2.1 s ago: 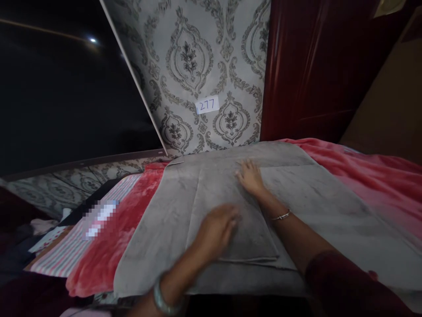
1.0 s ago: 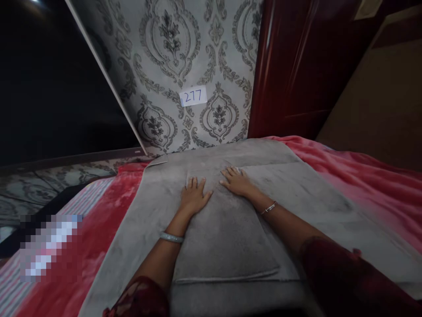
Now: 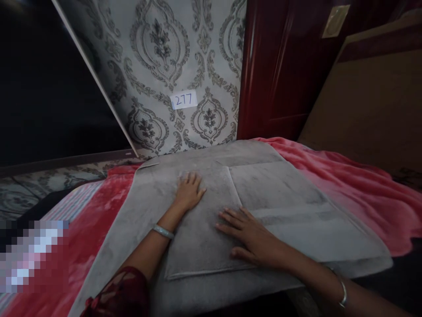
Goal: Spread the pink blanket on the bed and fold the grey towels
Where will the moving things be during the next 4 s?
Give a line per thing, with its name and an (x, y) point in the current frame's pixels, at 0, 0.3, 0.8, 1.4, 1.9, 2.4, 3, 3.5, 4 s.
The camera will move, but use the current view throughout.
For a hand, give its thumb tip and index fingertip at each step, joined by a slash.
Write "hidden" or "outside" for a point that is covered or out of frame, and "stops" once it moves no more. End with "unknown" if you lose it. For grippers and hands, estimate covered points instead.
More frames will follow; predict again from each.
grey towel: (241, 216) (240, 214) (239, 213) (238, 215) (241, 213) (244, 213) (218, 229) (219, 208) (219, 215)
left hand: (207, 188)/(204, 177) (228, 182)/(226, 172) (228, 178)/(226, 169) unknown
right hand: (227, 259)/(214, 228) (228, 260)/(214, 230) (256, 204)/(242, 199) (283, 161)/(279, 161) (304, 175)/(297, 175) (321, 184)/(312, 179) (195, 214)/(186, 196) (243, 185)/(238, 178) (243, 193)/(242, 185)

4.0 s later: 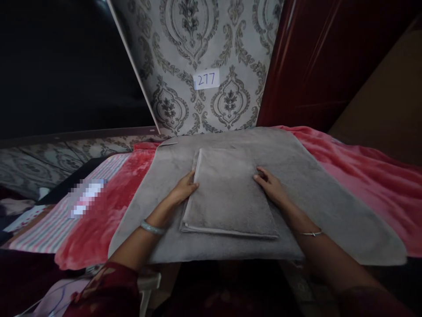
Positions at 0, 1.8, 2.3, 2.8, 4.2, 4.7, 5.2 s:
grey towel: (228, 192) (227, 194) (229, 184) (225, 201) (221, 192) stops
left hand: (201, 185)/(198, 171) (199, 163)/(189, 158) (193, 150)/(191, 146) (161, 215)/(164, 208) (184, 197)/(182, 184) (189, 221)/(194, 220) (201, 189)/(199, 175)
right hand: (254, 176)/(254, 169) (263, 213)/(264, 196) (272, 193)/(266, 177) (265, 169)/(261, 170) (260, 184)/(258, 179) (275, 189)/(273, 189) (204, 183)/(202, 170)

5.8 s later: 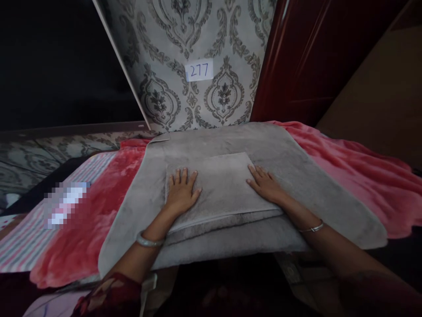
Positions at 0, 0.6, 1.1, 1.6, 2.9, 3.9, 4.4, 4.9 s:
grey towel: (218, 189) (217, 189) (216, 191) (216, 194) (219, 191) (218, 193) (222, 176) (218, 196)
left hand: (199, 189)/(195, 173) (212, 227)/(208, 202) (195, 245)/(203, 225) (198, 172)/(195, 161) (207, 213)/(203, 193) (166, 242)/(180, 220) (144, 198)/(150, 184) (170, 156)/(165, 162)
right hand: (247, 180)/(248, 167) (218, 204)/(215, 187) (261, 201)/(257, 188) (208, 167)/(207, 159) (212, 196)/(206, 182) (275, 212)/(262, 197) unknown

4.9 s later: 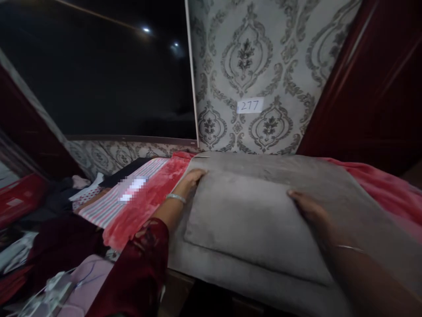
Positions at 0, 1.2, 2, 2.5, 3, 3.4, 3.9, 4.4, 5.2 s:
grey towel: (251, 220) (242, 218) (246, 216) (246, 214) (246, 216) (243, 217) (244, 218) (245, 218) (248, 219)
left hand: (213, 170)/(208, 173) (211, 177)/(207, 179) (208, 177)/(206, 175) (233, 227)/(236, 209) (210, 228)/(209, 208) (214, 183)/(216, 176) (229, 186)/(228, 180) (217, 185)/(214, 179) (199, 206)/(196, 198)
right hand: (290, 181)/(288, 191) (211, 190)/(214, 179) (297, 209)/(303, 200) (241, 224)/(242, 205) (298, 249)/(295, 225) (260, 196)/(258, 181) (237, 192)/(239, 183) (275, 201)/(275, 191) (299, 232)/(301, 212)

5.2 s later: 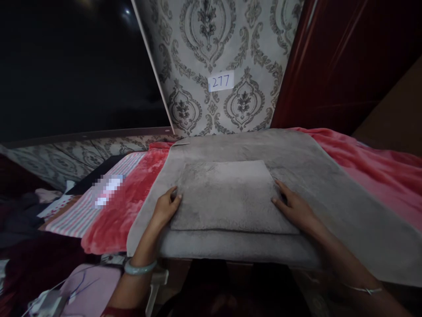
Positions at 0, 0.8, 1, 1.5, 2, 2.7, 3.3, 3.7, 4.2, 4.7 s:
grey towel: (229, 196) (229, 196) (229, 195) (227, 197) (227, 183) (225, 198) (228, 199) (226, 196) stops
left hand: (181, 195)/(178, 187) (185, 188)/(179, 181) (183, 184)/(179, 181) (186, 180)/(185, 175) (179, 169)/(172, 159) (193, 189)/(191, 176) (197, 194)/(195, 180) (201, 194)/(200, 180) (209, 208)/(210, 192) (197, 172)/(198, 166)
right hand: (272, 198)/(274, 180) (272, 195)/(272, 180) (273, 193)/(273, 179) (267, 186)/(267, 173) (269, 168)/(268, 150) (203, 184)/(198, 172) (249, 183)/(252, 171) (239, 192)/(238, 178) (250, 210)/(253, 192) (218, 174)/(215, 164)

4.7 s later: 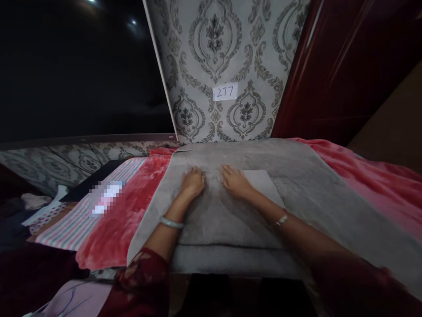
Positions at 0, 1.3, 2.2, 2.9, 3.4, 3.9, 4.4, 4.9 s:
grey towel: (229, 207) (231, 204) (234, 200) (228, 202) (228, 201) (230, 200) (229, 199) (227, 199)
left hand: (203, 179)/(203, 173) (171, 207)/(180, 193) (183, 211)/(188, 198) (191, 176)/(188, 179) (214, 181)/(212, 173) (214, 181)/(211, 172) (212, 207)/(210, 191) (211, 212)/(208, 195)
right hand: (224, 182)/(220, 172) (295, 224)/(281, 200) (283, 200)/(273, 195) (264, 177)/(261, 175) (216, 183)/(215, 174) (256, 191)/(259, 180) (220, 208)/(216, 193) (254, 223)/(252, 204)

